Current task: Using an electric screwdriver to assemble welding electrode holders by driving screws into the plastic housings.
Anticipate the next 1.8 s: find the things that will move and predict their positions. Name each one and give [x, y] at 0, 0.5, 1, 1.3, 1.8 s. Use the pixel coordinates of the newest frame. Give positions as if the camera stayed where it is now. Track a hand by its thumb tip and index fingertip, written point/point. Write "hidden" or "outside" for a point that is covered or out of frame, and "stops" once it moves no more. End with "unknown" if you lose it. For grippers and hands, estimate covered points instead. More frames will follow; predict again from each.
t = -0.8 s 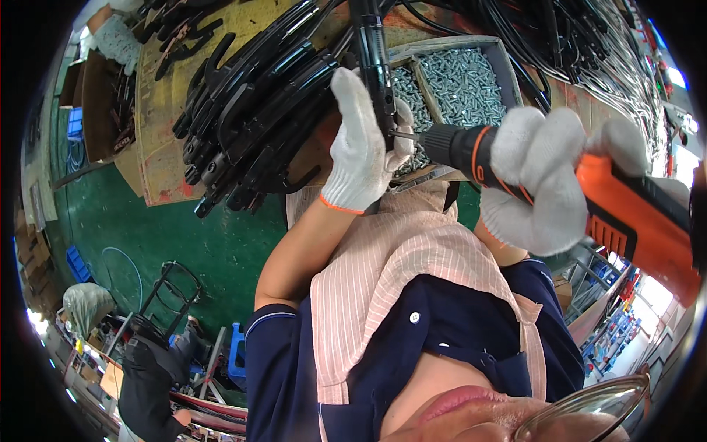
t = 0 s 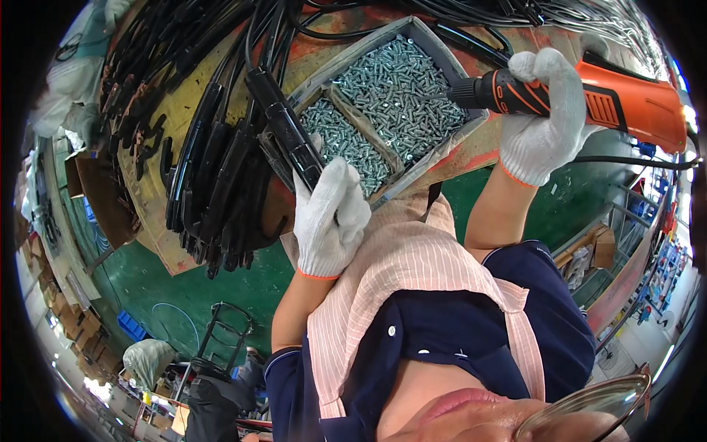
orange and black electric screwdriver: [569, 97] [566, 104] [566, 98] [559, 84] [499, 86]
black electrode holder with cable: [287, 130] [283, 124] [288, 126] [294, 123] [299, 119]
small silver screw: hidden hidden hidden [405, 94] [340, 156]
left hand: [333, 168]/[316, 139] [327, 165]/[316, 134] [339, 167]/[313, 135] [360, 160]/[338, 140] [366, 154]/[344, 140]
right hand: [560, 77]/[553, 62] [553, 76]/[561, 65] [555, 67]/[566, 61] [594, 63]/[590, 56] [537, 47]/[532, 22]

